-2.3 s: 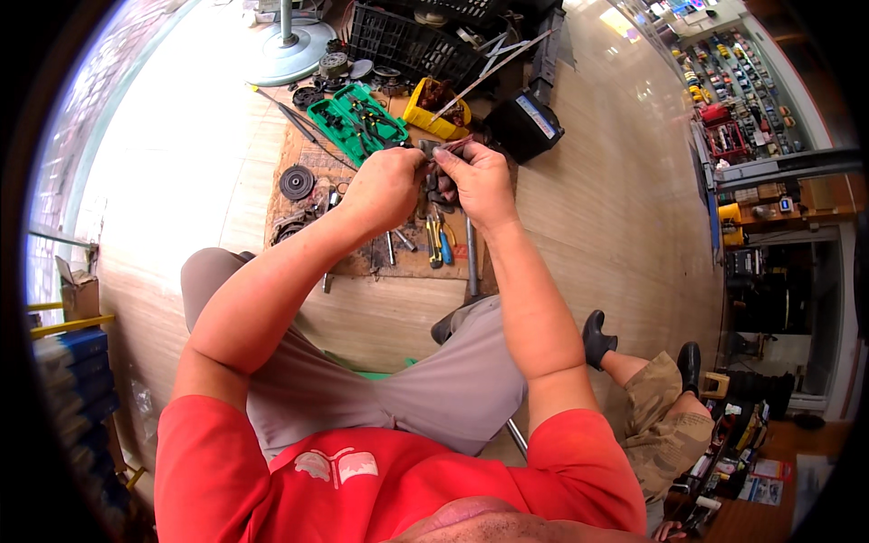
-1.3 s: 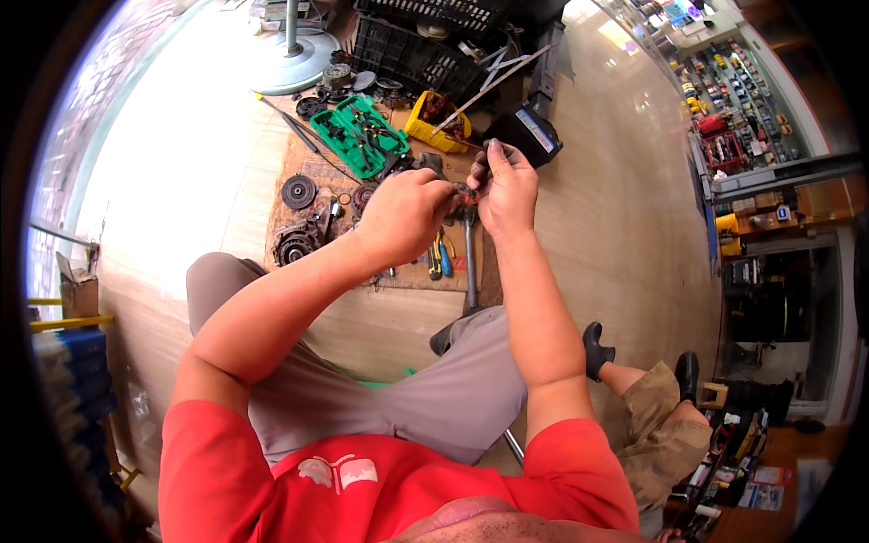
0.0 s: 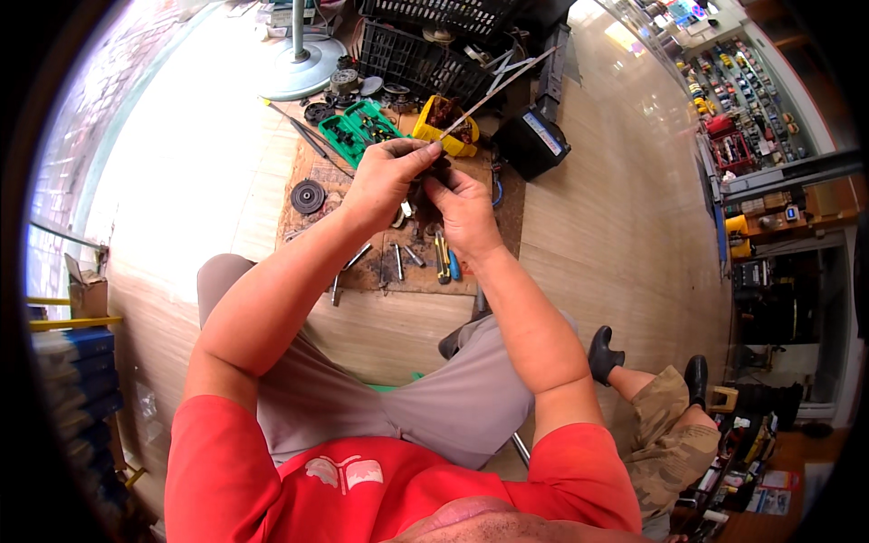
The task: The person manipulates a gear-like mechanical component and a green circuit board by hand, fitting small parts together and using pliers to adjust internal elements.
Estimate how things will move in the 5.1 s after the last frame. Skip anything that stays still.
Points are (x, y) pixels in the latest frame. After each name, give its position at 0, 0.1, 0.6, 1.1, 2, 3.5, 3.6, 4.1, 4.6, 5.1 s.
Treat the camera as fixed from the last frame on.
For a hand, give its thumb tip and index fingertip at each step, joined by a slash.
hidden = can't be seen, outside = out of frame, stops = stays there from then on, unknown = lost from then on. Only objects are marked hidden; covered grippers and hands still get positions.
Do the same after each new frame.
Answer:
thin copper wire: (440, 149) (440, 150) (436, 153) (461, 171) (436, 162) (427, 162) (428, 163) (414, 161) (412, 161) (447, 172)
left hand: (434, 144)/(438, 154) (434, 143)/(437, 155) (435, 150)/(435, 156) (447, 184)/(444, 185) (433, 162)/(427, 165) (426, 149)/(436, 151) (426, 149)/(436, 150) (404, 134)/(421, 136) (406, 142)/(423, 142) (437, 164)/(436, 167)
right hand: (428, 174)/(420, 178) (428, 176)/(420, 180) (424, 180)/(414, 179) (474, 160)/(468, 155) (448, 178)/(450, 164) (432, 193)/(433, 183) (432, 194)/(432, 184) (432, 193)/(434, 175) (433, 195)/(438, 177) (465, 179)/(465, 172)

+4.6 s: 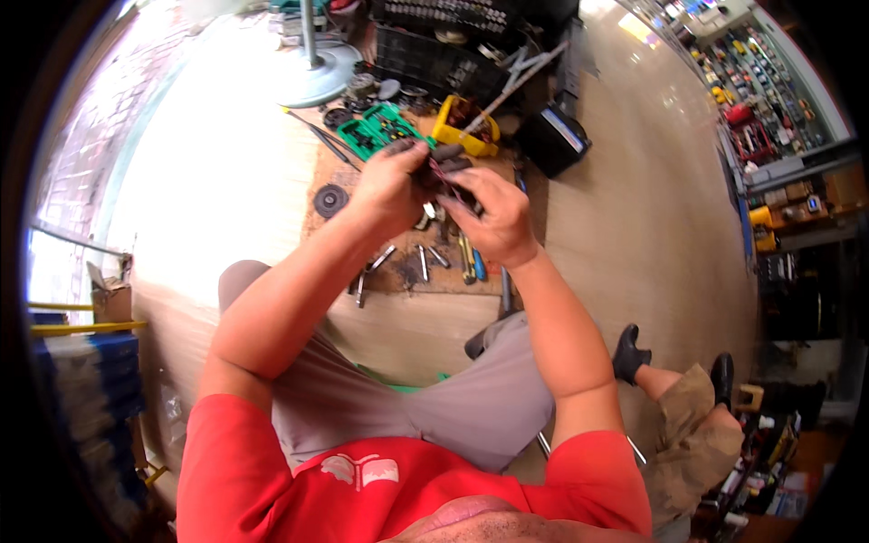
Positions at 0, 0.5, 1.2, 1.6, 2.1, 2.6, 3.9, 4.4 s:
thin copper wire: (433, 163) (468, 173) (487, 168) (487, 169) (479, 174) (480, 162) (467, 166) (462, 178)
left hand: (427, 144)/(443, 144) (458, 166)/(457, 168) (451, 191)/(462, 175) (449, 190)/(459, 177) (456, 198)/(465, 185) (463, 176)/(461, 172) (460, 173)/(453, 174) (445, 202)/(449, 196)
right hand: (455, 196)/(458, 178) (486, 180)/(486, 173) (504, 160)/(500, 163) (506, 159)/(501, 163) (483, 173)/(481, 176) (491, 163)/(482, 167) (478, 170)/(490, 171) (471, 179)/(479, 181)

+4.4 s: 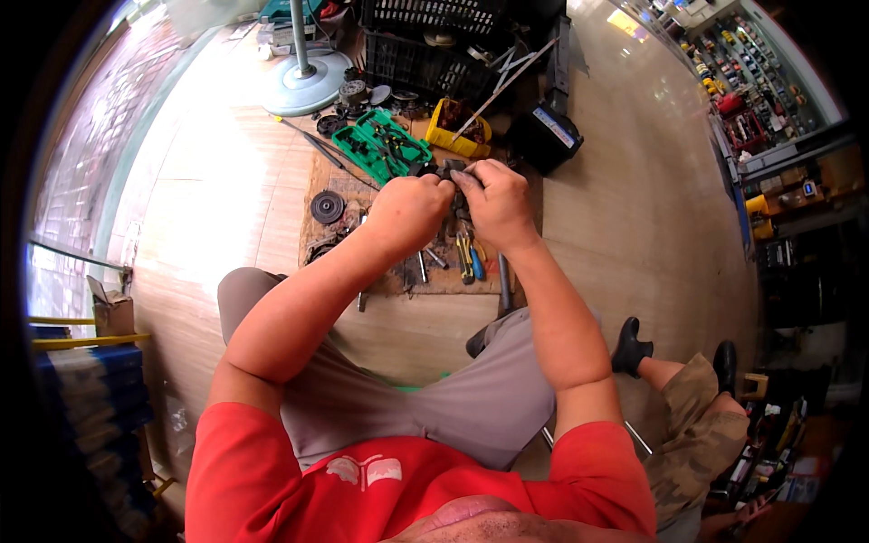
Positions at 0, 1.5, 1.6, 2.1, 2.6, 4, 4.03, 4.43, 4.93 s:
thin copper wire: (451, 176) (453, 188) (455, 189) stops
right hand: (459, 177)/(467, 178) (463, 194)/(465, 188) (465, 196)/(468, 190) (469, 194)/(471, 187) (463, 199)/(464, 201) (469, 196)/(473, 189) (469, 196)/(472, 189) (470, 196)/(473, 197) (467, 193)/(473, 189)

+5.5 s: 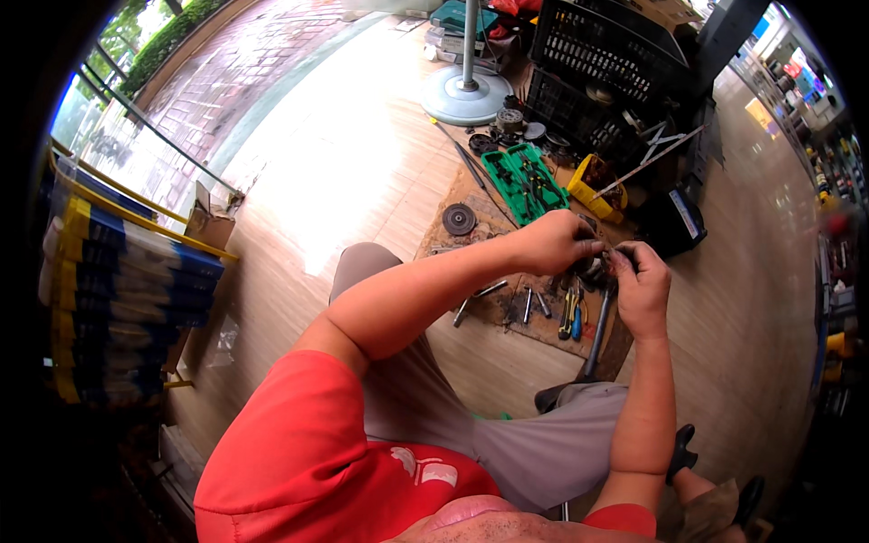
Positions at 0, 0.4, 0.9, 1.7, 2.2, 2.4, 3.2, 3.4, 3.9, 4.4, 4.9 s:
right hand: (613, 255)/(617, 254) (605, 255)/(608, 254) (603, 255)/(601, 257) (603, 251)/(599, 256) (599, 250)/(599, 253) (601, 250)/(595, 254) (597, 252)/(595, 255) (598, 253)/(594, 262) (601, 254)/(605, 251) stops

